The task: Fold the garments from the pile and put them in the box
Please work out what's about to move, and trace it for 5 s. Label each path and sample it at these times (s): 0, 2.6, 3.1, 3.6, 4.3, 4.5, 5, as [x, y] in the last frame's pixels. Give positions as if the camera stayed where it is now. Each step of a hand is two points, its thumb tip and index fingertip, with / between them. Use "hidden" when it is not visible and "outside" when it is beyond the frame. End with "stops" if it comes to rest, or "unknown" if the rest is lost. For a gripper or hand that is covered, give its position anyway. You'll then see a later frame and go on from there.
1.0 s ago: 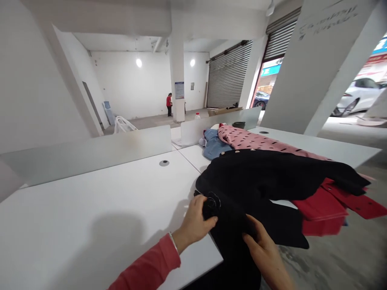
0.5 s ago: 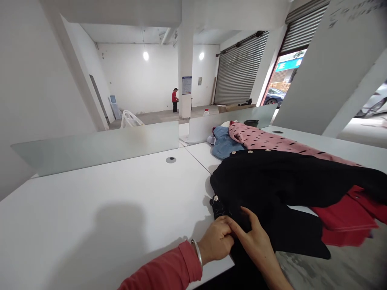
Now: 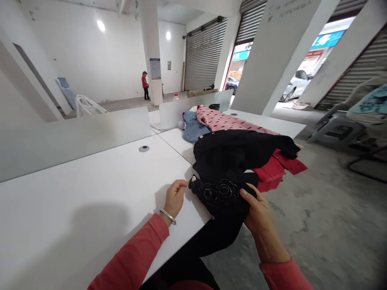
black jacket with gold buttons: [224, 173] hidden [96, 159] [120, 202] [117, 205] [121, 205] [124, 206]

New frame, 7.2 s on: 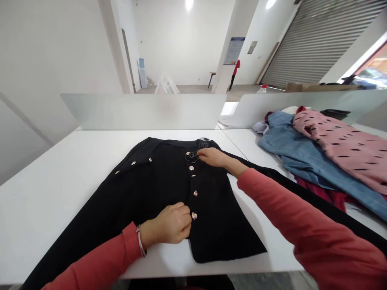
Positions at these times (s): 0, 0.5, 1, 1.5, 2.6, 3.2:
black jacket with gold buttons: [178, 187] [181, 183] [184, 178] [179, 182] [183, 183] [182, 193]

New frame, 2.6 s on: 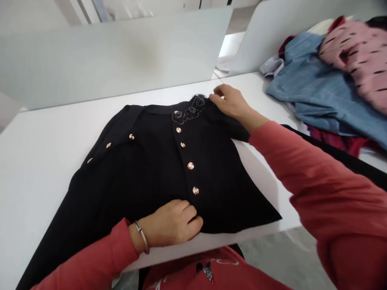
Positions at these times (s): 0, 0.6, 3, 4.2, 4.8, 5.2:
black jacket with gold buttons: [172, 161] [171, 177] [179, 163] stops
left hand: [198, 226]/[194, 223] [199, 238]/[197, 233] unknown
right hand: [211, 95]/[212, 93] [245, 170]/[240, 159] [152, 108]/[147, 104] [173, 127]/[171, 124] [177, 136]/[176, 133] [179, 157]/[181, 157]

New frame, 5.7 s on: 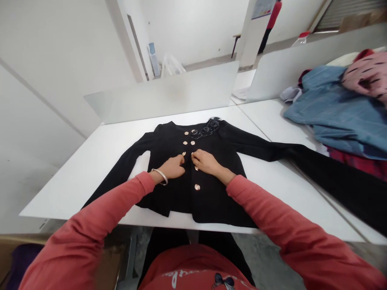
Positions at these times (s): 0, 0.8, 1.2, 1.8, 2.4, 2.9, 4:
black jacket with gold buttons: [190, 165] [194, 165] [194, 166] [191, 168] [187, 174] [189, 172] [190, 171]
left hand: [179, 169]/[183, 165] [145, 208]/[146, 194] [149, 195]/[153, 187] [138, 202]/[144, 188] [173, 227]/[175, 219] [184, 219]/[183, 221] [188, 229]/[193, 219]
right hand: [193, 158]/[193, 161] [262, 239]/[258, 206] [261, 218]/[258, 209] [286, 212]/[279, 199] [217, 219]/[217, 216] [205, 234]/[202, 227] [195, 142]/[191, 142]

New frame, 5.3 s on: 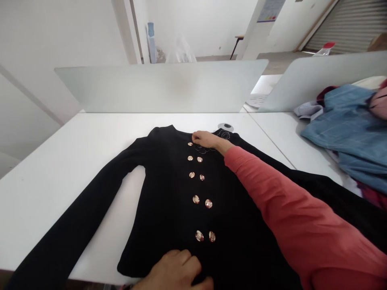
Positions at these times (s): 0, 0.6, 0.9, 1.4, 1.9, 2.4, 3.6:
black jacket with gold buttons: [200, 193] [199, 195] [201, 195] [201, 193] [202, 205] [201, 214] [196, 192]
left hand: outside/[211, 280] outside/[208, 281] outside/[210, 286] outside/[207, 282] [166, 287]/[165, 256] [120, 262]/[132, 240] [65, 237]/[56, 225]
right hand: [196, 141]/[194, 142] [190, 145]/[189, 144] [192, 137]/[191, 136] [197, 140]/[195, 140] [220, 216]/[213, 204] outside/[203, 263] outside/[213, 286]

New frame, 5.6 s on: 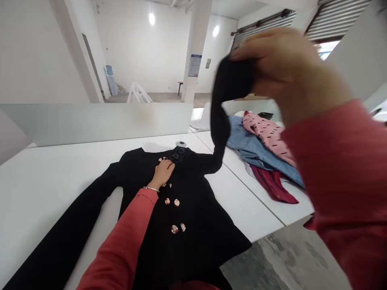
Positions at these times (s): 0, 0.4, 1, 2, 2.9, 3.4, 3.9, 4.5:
black jacket with gold buttons: [172, 201] [172, 206] [170, 203] [172, 199] [172, 206] [171, 204] [165, 207] [168, 204]
left hand: [174, 164]/[175, 164] [145, 155]/[154, 152] [183, 173]/[178, 168] [181, 205]/[170, 211] [174, 234]/[176, 205] [125, 183]/[127, 181] unknown
right hand: [254, 37]/[233, 53] [127, 153]/[132, 151] [195, 154]/[190, 156] [205, 159]/[203, 158] [195, 163]/[196, 164] [197, 161]/[198, 164] [200, 158]/[200, 159] [204, 180]/[201, 171]

